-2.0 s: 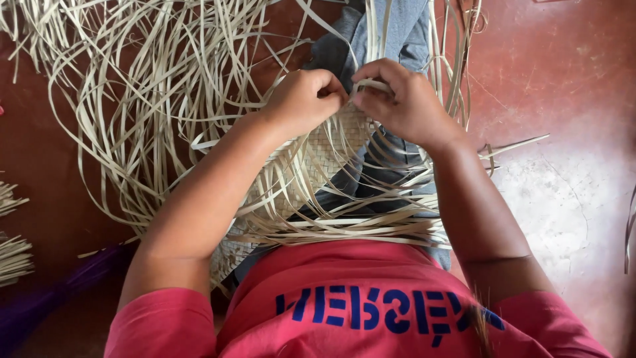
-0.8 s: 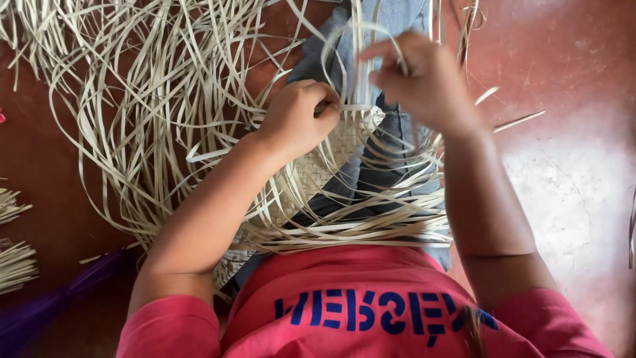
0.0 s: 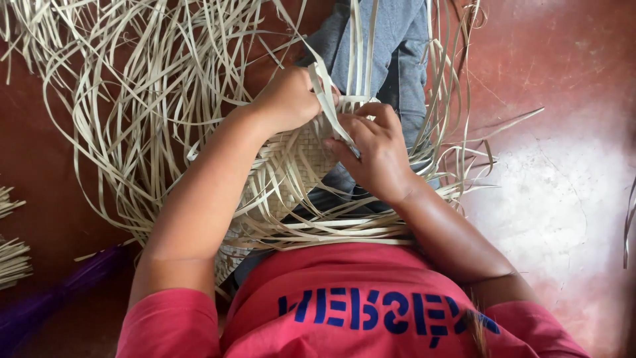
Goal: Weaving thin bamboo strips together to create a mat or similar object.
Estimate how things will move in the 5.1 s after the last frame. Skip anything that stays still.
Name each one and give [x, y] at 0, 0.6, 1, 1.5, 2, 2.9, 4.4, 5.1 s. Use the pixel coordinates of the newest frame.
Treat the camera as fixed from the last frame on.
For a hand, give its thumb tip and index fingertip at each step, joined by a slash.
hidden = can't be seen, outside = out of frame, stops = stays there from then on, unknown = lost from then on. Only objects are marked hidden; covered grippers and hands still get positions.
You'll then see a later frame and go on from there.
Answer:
left hand: [331, 100]/[325, 109] [334, 94]/[330, 100] [336, 99]/[326, 105] [340, 95]/[321, 105] [335, 106]/[332, 103] [331, 103]/[332, 102] [328, 97]/[330, 101] [332, 99]/[333, 96]
right hand: [330, 138]/[338, 127] [384, 111]/[391, 92] [345, 133]/[355, 129] [358, 125]/[350, 109] [348, 83]/[356, 69] [346, 112]/[349, 68] [352, 56]/[357, 44] [333, 126]/[344, 113]

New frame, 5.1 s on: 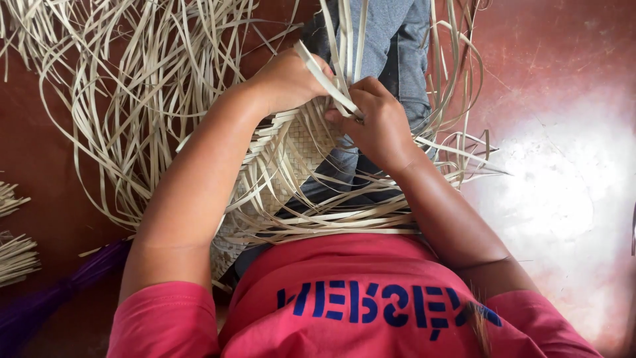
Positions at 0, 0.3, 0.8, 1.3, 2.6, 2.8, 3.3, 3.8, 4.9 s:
left hand: [330, 90]/[331, 86] [331, 85]/[330, 92] [326, 85]/[335, 82] [335, 80]/[329, 95] [330, 79]/[327, 84] [329, 82]/[329, 88] [323, 86]/[320, 83] [327, 79]/[321, 77] [330, 86]/[330, 94]
right hand: [332, 117]/[343, 104] [351, 93]/[362, 91] [345, 115]/[358, 113] [361, 100]/[371, 81] [347, 72]/[350, 58] [347, 72]/[356, 55] [349, 106]/[345, 104] [351, 95]/[350, 78] [349, 66]/[354, 64]

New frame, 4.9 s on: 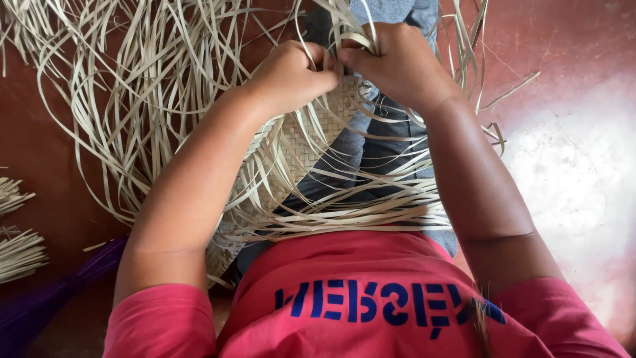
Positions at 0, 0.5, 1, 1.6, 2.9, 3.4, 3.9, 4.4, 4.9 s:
left hand: [331, 79]/[330, 87] [324, 78]/[329, 84] [326, 83]/[325, 88] [328, 79]/[331, 79] [321, 80]/[315, 87] [318, 82]/[324, 85] [334, 85]/[334, 75] [324, 66]/[332, 66] [329, 76]/[327, 85]
right hand: [349, 57]/[356, 55] [346, 110]/[349, 103] [356, 50]/[358, 27] [343, 79]/[350, 59] [345, 96]/[340, 79] [337, 67]/[341, 53] [345, 55]/[355, 58] [342, 102]/[336, 73] [354, 78]/[360, 65]

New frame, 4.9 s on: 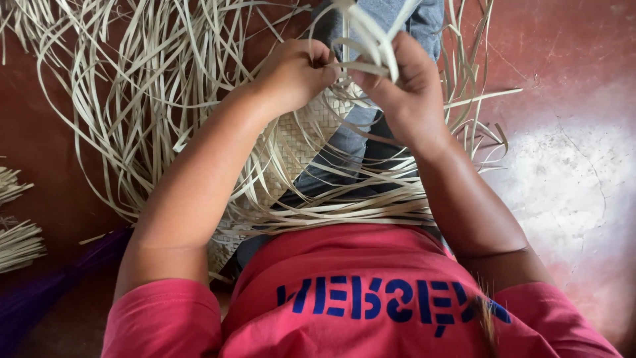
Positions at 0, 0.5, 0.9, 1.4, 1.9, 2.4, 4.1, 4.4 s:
left hand: [333, 72]/[330, 81] [338, 77]/[336, 77] [332, 72]/[332, 72] [333, 71]/[330, 73] [330, 67]/[332, 70] [318, 68]/[331, 60] [339, 64]/[334, 70] [340, 65]/[341, 65]
right hand: [359, 74]/[365, 61] [360, 86]/[367, 55] [355, 77]/[353, 71] [374, 68]/[377, 59] [474, 29]/[498, 16] [296, 234]/[280, 220] unknown

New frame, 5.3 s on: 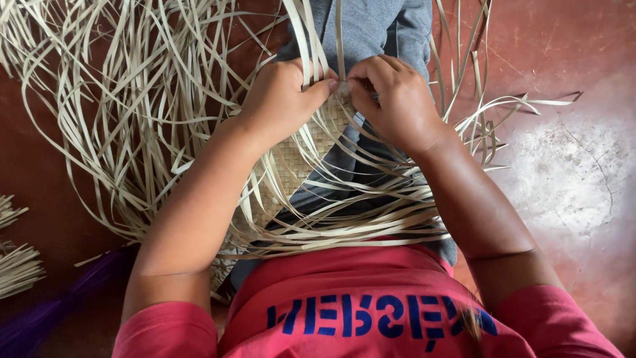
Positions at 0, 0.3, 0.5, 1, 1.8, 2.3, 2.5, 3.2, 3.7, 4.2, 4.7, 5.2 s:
partly woven bamboo strip mat: [284, 167] [283, 169] [284, 170] [282, 171] [279, 174] [281, 174] [280, 175] [279, 172] [275, 173] [277, 173] [276, 175] [272, 179]
left hand: [329, 86]/[328, 83] [328, 86]/[329, 88] [329, 86]/[331, 87] [329, 88]/[331, 90] [331, 90]/[338, 87] [331, 87]/[325, 92] [332, 87]/[329, 94] [323, 93]/[319, 95] [325, 89]/[328, 93] [325, 94]/[331, 97] [330, 104]/[334, 100] [330, 96]/[333, 96]
right hand: [357, 85]/[357, 78] [355, 82]/[355, 80] [356, 83]/[355, 81] [352, 92]/[350, 88] [353, 106]/[351, 96] [353, 97]/[351, 94] [351, 100]/[350, 95] [346, 75]/[347, 68] [345, 114]/[343, 108] [359, 92]/[357, 83] [350, 103]/[358, 99] [338, 124]/[351, 127]

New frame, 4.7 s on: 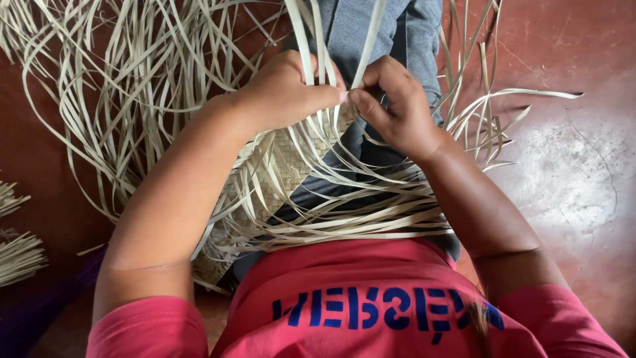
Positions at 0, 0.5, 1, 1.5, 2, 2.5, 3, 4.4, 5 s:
left hand: [335, 97]/[340, 93] [336, 89]/[338, 89] [333, 84]/[315, 102] [336, 86]/[328, 97] [332, 103]/[340, 98] [338, 100]/[339, 95] [338, 80]/[333, 97] [331, 75]/[336, 73] [329, 91]/[328, 92]
right hand: [356, 96]/[364, 92] [343, 118]/[356, 122] [341, 124]/[349, 127] [345, 124]/[351, 119] [357, 115]/[354, 105] [418, 38]/[415, 41] [347, 64]/[356, 58] [349, 100]/[349, 94] [341, 68]/[351, 64]

